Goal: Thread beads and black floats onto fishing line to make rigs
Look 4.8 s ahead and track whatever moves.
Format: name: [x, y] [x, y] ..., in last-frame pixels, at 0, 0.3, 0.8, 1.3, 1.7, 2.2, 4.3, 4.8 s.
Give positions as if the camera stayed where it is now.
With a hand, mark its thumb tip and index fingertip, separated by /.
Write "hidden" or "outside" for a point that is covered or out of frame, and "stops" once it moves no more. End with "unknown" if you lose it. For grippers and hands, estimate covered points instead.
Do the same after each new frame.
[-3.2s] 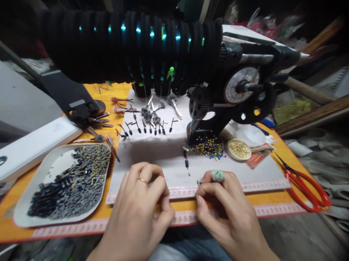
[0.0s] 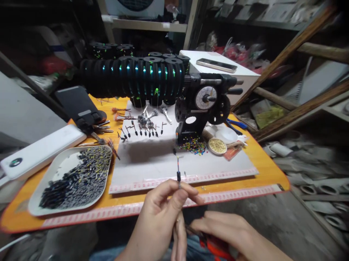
red-handled scissors: hidden [213, 242] [212, 240] [263, 172] [269, 172] stops
fishing line rig with black float: [179, 176] [178, 177] [178, 176] [175, 173] [167, 179] [184, 172] hidden hidden
left hand: [207, 184]/[220, 196] [207, 185]/[219, 197] [206, 184]/[219, 197] [206, 185]/[213, 195] [193, 184]/[205, 189] [188, 183]/[197, 182] [107, 189]/[109, 190] [103, 189]/[107, 189]

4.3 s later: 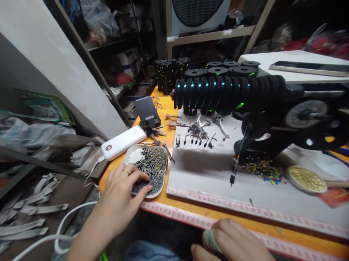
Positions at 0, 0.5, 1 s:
small yellow and gray bead threader: hidden [151, 178] [200, 223]
left hand: [170, 180]/[171, 181] [171, 180]/[174, 181] [228, 226]/[219, 226]

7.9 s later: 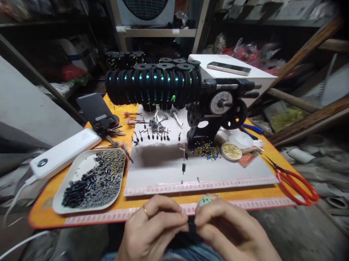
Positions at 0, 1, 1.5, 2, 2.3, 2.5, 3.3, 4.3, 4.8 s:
fishing line rig with black float: [184, 167] [180, 167] [184, 159] [187, 165] [188, 171] [181, 170] [165, 169] [167, 162] [172, 161]
small yellow and gray bead threader: hidden [187, 229] [185, 200] hidden hidden hidden [178, 194] [181, 183] [191, 180]
left hand: [203, 220]/[214, 219] [217, 236]/[214, 214] [206, 208]/[230, 193] [194, 196]/[193, 169] [225, 204]/[242, 191] [222, 203]/[234, 203] [191, 195]/[200, 207] [197, 181]/[203, 187] [207, 177]/[213, 185]
right hand: [218, 221]/[217, 225] [210, 218]/[221, 220] [216, 203]/[215, 207] [230, 211]/[229, 217] [243, 205]/[244, 208] [240, 205]/[240, 209] [224, 199]/[219, 209] [233, 189]/[231, 197] [223, 180]/[220, 189]

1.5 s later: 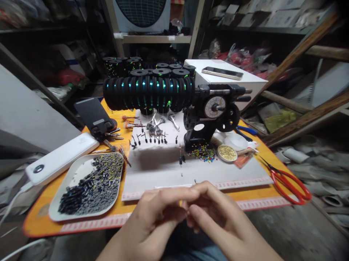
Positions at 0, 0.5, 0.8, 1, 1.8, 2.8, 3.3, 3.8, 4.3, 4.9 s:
fishing line rig with black float: [181, 162] [184, 169] [185, 174] [178, 174] [162, 173] [164, 166] [169, 165] [170, 166] [171, 169] [166, 170]
small yellow and gray bead threader: [182, 204] hidden hidden hidden [175, 197] [178, 186] [188, 183] [189, 184] [192, 191] [178, 187]
left hand: [203, 211]/[224, 195] [191, 199]/[189, 173] [221, 206]/[236, 193] [217, 205]/[229, 205] [188, 198]/[197, 209] [194, 184]/[200, 190] [204, 180]/[210, 188] [205, 183]/[212, 186] [206, 189]/[214, 187] [196, 184]/[200, 191]
right hand: [212, 206]/[212, 209] [226, 213]/[225, 218] [238, 206]/[238, 210] [236, 206]/[234, 210] [220, 201]/[215, 212] [228, 191]/[226, 199] [219, 182]/[216, 191] [222, 184]/[225, 195] [226, 191]/[233, 198] [211, 184]/[203, 175]

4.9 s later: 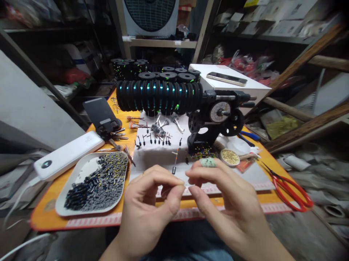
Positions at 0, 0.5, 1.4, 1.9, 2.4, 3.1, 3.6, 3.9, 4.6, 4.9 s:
small yellow and gray bead threader: [185, 186] [183, 187] [179, 189] [180, 191] [186, 195] [182, 201] [181, 204] [183, 204] [183, 201] [185, 195]
left hand: [202, 184]/[207, 191] [205, 192]/[207, 203] [202, 189]/[199, 193] [196, 192]/[202, 198] [198, 198]/[210, 200] [201, 203]/[201, 209] [201, 203]/[201, 209] [202, 200]/[201, 206] [199, 200]/[202, 203] [200, 193]/[203, 195]
right hand: [217, 185]/[210, 176] [215, 206]/[212, 220] [211, 187]/[204, 192] [210, 190]/[203, 192] [215, 195]/[211, 200] [210, 201]/[204, 208] [207, 203]/[203, 210] [207, 203]/[207, 213] [215, 206]/[205, 200] [217, 198]/[208, 196]

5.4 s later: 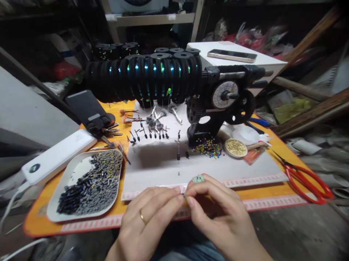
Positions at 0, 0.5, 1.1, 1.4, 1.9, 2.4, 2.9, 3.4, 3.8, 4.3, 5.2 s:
fishing line rig with black float: [178, 157] [184, 158] [191, 159] [194, 162] [197, 162] [200, 161] [194, 158] [185, 168] [179, 166] [190, 172] [202, 162]
small yellow and gray bead threader: [184, 195] hidden hidden hidden [204, 184] [205, 184] [205, 184] hidden hidden hidden [211, 225]
left hand: [191, 206]/[210, 197] [190, 186]/[195, 189] [192, 184]/[196, 188] [193, 187]/[197, 188] [194, 186]/[198, 188] [192, 185]/[196, 187] [191, 185]/[197, 187] [214, 203]/[224, 190] [216, 176]/[221, 187] [235, 200]/[235, 213] [228, 227]/[248, 228]
right hand: [213, 195]/[210, 203] [213, 184]/[206, 186] [219, 186]/[214, 186] [223, 185]/[218, 186] [228, 185]/[224, 184] [229, 185]/[225, 185] [230, 186]/[225, 185] [226, 216]/[226, 222] [231, 228]/[229, 236] [232, 232]/[222, 234] [238, 226]/[236, 242]

